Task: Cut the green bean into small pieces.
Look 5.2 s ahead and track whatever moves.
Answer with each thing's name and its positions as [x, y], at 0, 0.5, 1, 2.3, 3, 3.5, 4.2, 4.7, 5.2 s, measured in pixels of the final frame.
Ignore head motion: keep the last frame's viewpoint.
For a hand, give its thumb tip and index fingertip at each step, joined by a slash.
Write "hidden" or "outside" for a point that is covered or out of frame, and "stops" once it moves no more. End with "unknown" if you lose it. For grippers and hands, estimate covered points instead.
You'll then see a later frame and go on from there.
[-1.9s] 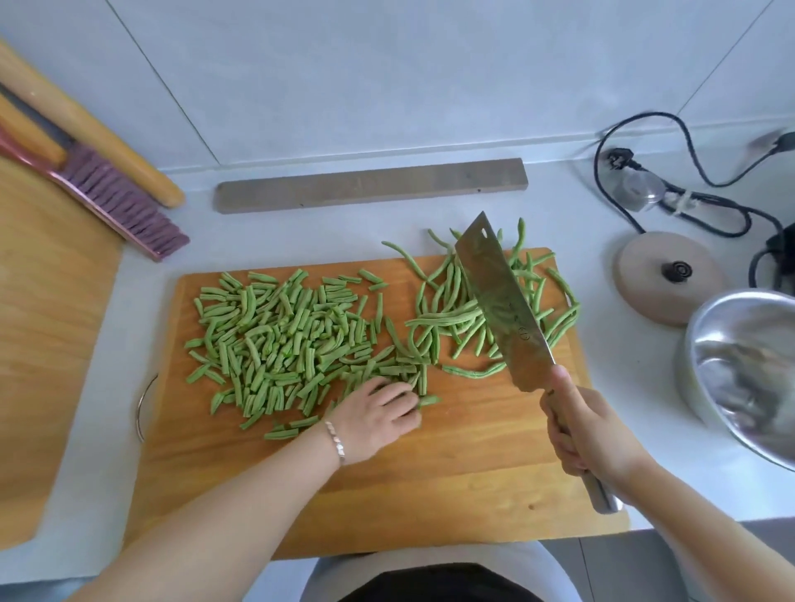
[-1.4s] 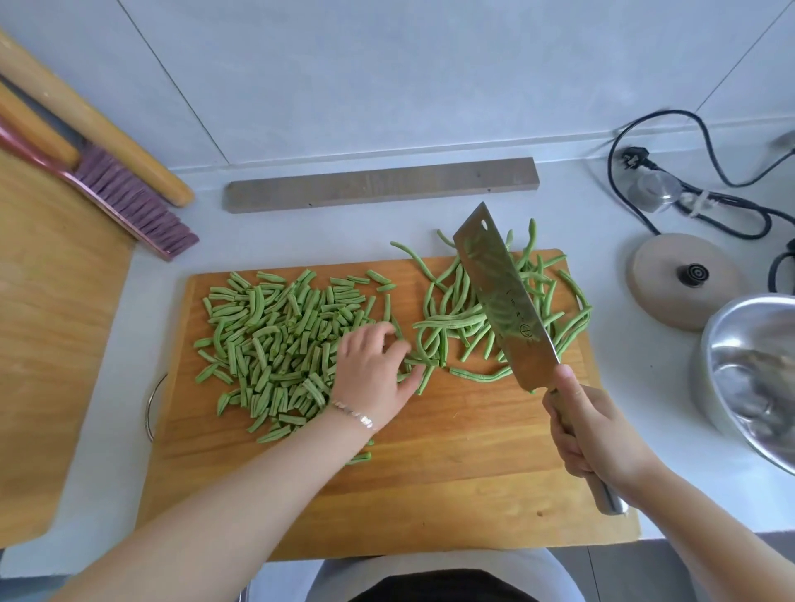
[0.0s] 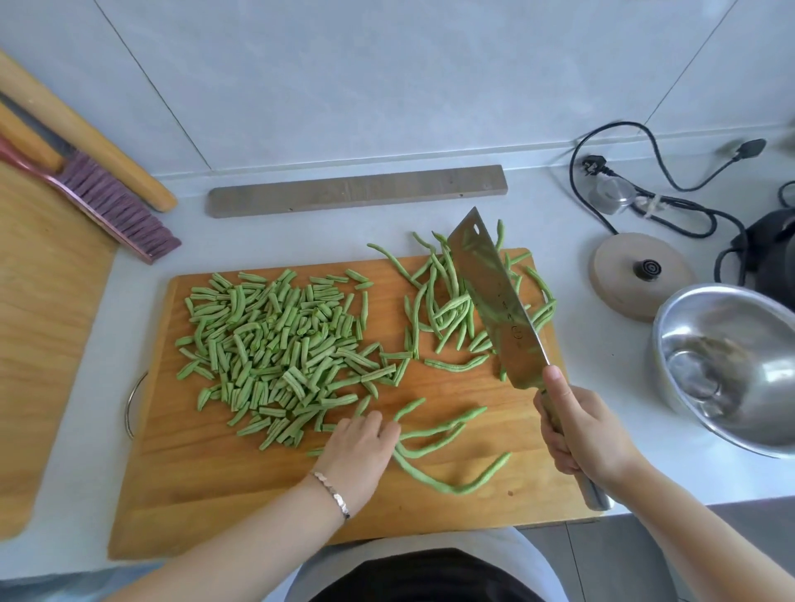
steel cleaver: [512, 328] [510, 339] [508, 345] [530, 338] [540, 350] [494, 418] [513, 419] [517, 409] [515, 409]
bunch of green beans: [425, 447] [402, 455] [400, 459] [450, 450] [441, 456] [404, 424] [408, 436] [385, 410] [372, 444]
left hand: [364, 466]/[389, 437] [344, 396]/[351, 375] [373, 425]/[345, 426] [472, 410]/[445, 400] [454, 465]/[436, 429] [425, 421]/[404, 386] [388, 491]/[393, 460] [391, 394]/[388, 379] [399, 437]/[384, 385]
right hand: [542, 367]/[558, 418] [541, 379]/[549, 426] [539, 382]/[550, 432] [558, 375]/[566, 427] [569, 393]/[576, 444] [534, 460]/[568, 497] [552, 458]/[583, 500] [558, 451]/[591, 491] [552, 447]/[584, 492]

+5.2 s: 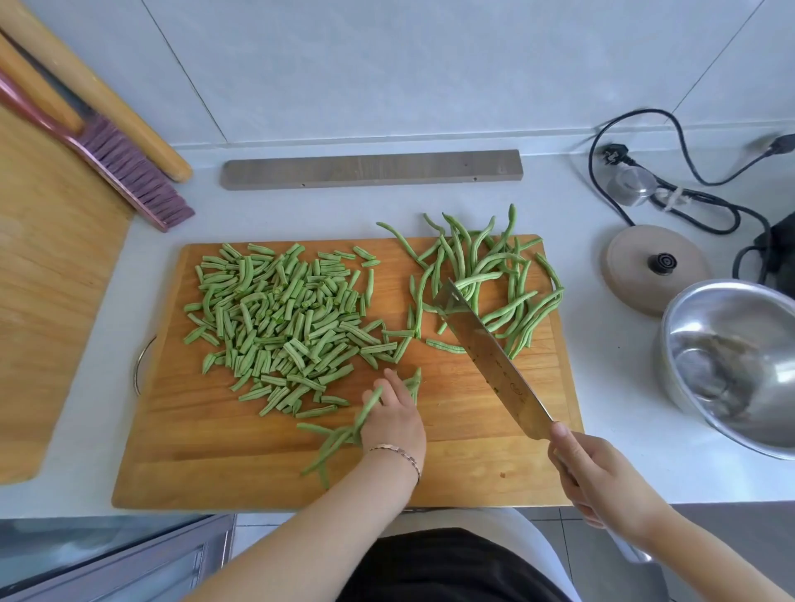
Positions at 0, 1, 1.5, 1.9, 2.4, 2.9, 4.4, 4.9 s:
steel cleaver: [511, 387] [481, 417] [452, 418] [487, 397] [465, 435] [449, 425] [454, 430] [472, 404]
bunch of green beans: [368, 416] [393, 399] [392, 391] [395, 383] [384, 404] [386, 404] [382, 414] [384, 408]
left hand: [395, 411]/[384, 360] [404, 455]/[388, 414] [408, 448]/[395, 430] [427, 436]/[412, 406] [384, 413]/[364, 387] [366, 478]/[362, 448] [390, 420]/[364, 379] [408, 427]/[371, 403]
right hand: [544, 425]/[573, 473] [520, 440]/[562, 475] [494, 442]/[536, 486] [525, 427]/[561, 464] [498, 455]/[547, 494] [472, 436]/[501, 488] [493, 455]/[541, 494] [508, 425]/[560, 460]

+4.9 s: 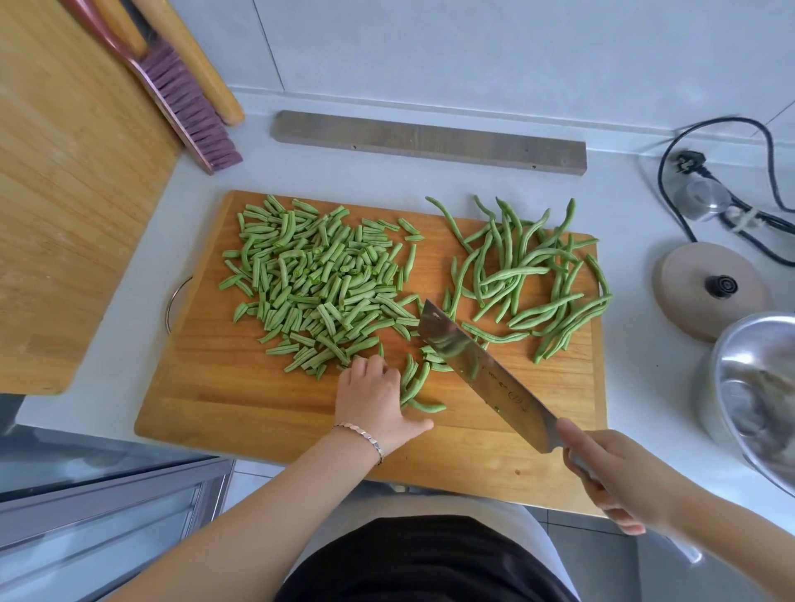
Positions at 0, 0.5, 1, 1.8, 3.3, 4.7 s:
steel cleaver: [509, 397] [519, 391] [519, 394] [506, 402] [466, 378] [439, 398]
bunch of green beans: [410, 385] [404, 387] [410, 378] [406, 380] [407, 364] [362, 353]
left hand: [432, 408]/[397, 378] [385, 346]/[380, 349] [417, 383]/[389, 365] [410, 382]/[382, 342] [414, 364]/[394, 356] [367, 354]/[356, 352]
right hand: [548, 424]/[595, 469] [561, 420]/[606, 465] [557, 422]/[602, 469] [542, 433]/[585, 480] [493, 406]/[522, 449] [464, 419]/[499, 461]

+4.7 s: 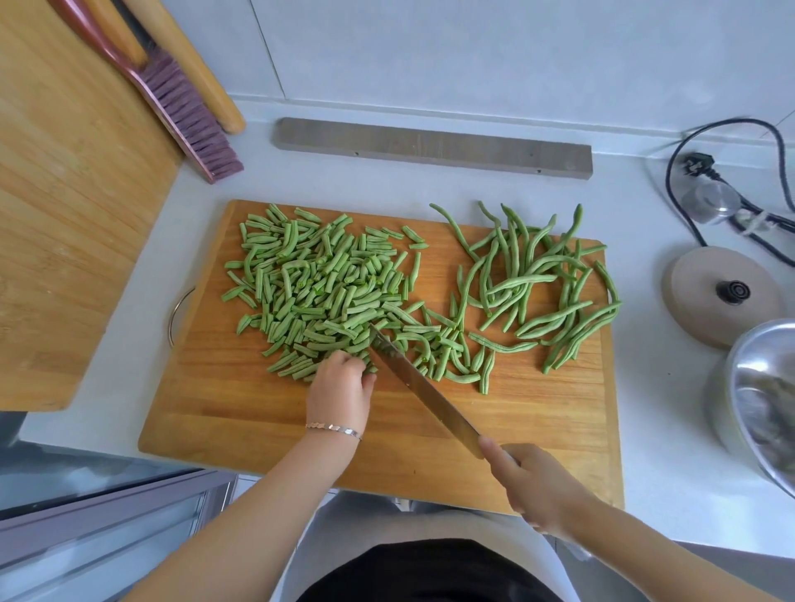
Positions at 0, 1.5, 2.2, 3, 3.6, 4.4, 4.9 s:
steel cleaver: [447, 412] [465, 444] [444, 420] [563, 292] [573, 273] [619, 259] [611, 254]
bunch of green beans: [368, 365] [386, 401] [351, 375] hidden hidden hidden hidden
left hand: [373, 366]/[361, 363] [386, 420]/[386, 428] [345, 384]/[336, 398] [408, 354]/[416, 337] [494, 270]/[462, 253] [479, 275]/[487, 273] [465, 270]/[464, 279]
right hand: [473, 435]/[510, 477] [504, 473]/[543, 506] [478, 449]/[517, 484] [589, 329]/[603, 387] [599, 312]/[603, 365] [645, 300]/[649, 357] [635, 295]/[645, 354]

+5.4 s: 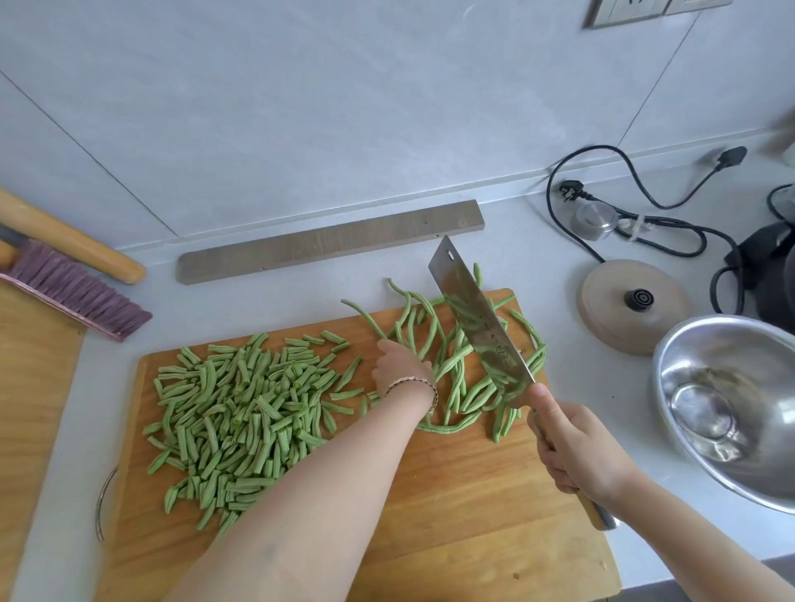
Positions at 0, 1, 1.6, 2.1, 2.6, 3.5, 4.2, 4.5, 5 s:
steel cleaver: [494, 345] [488, 463] [476, 495] [468, 487] [500, 488] [461, 498] [434, 489] [455, 486] [445, 517]
bunch of green beans: [407, 341] [395, 513] [376, 527] [411, 522] [417, 527] [392, 475] [392, 470] [395, 461] [385, 480]
left hand: [425, 360]/[390, 355] outside/[374, 546] outside/[354, 568] [431, 520]/[420, 477] [439, 555]/[406, 517] [387, 534]/[367, 515] [387, 539]/[369, 512] [397, 473]/[373, 454] [385, 537]/[361, 528]
right hand: [526, 384]/[555, 435] [526, 495]/[566, 546] [520, 530]/[571, 561] [505, 520]/[543, 565] [540, 528]/[584, 554] [503, 532]/[556, 567] [466, 518]/[499, 575] [497, 520]/[546, 559] [479, 536]/[534, 574]

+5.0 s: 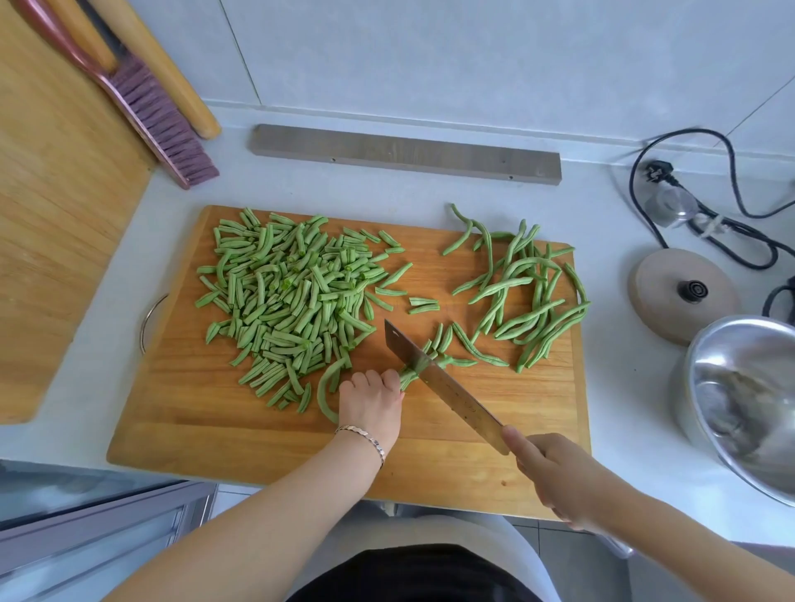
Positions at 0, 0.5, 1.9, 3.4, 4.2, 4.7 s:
steel cleaver: [466, 405] [451, 379] [451, 404] [450, 403] [455, 404] [448, 432]
bunch of green beans: [397, 382] [394, 378] [378, 378] [360, 383] [364, 400] [381, 407]
left hand: [391, 423]/[374, 406] [393, 423]/[375, 405] [375, 464]/[377, 439] [364, 400]/[353, 406] [358, 422]/[361, 406] [366, 437]/[364, 421]
right hand: [496, 425]/[534, 469] [476, 409]/[497, 457] [482, 432]/[522, 473] [478, 432]/[507, 475] [483, 427]/[518, 470] [487, 453]/[524, 495]

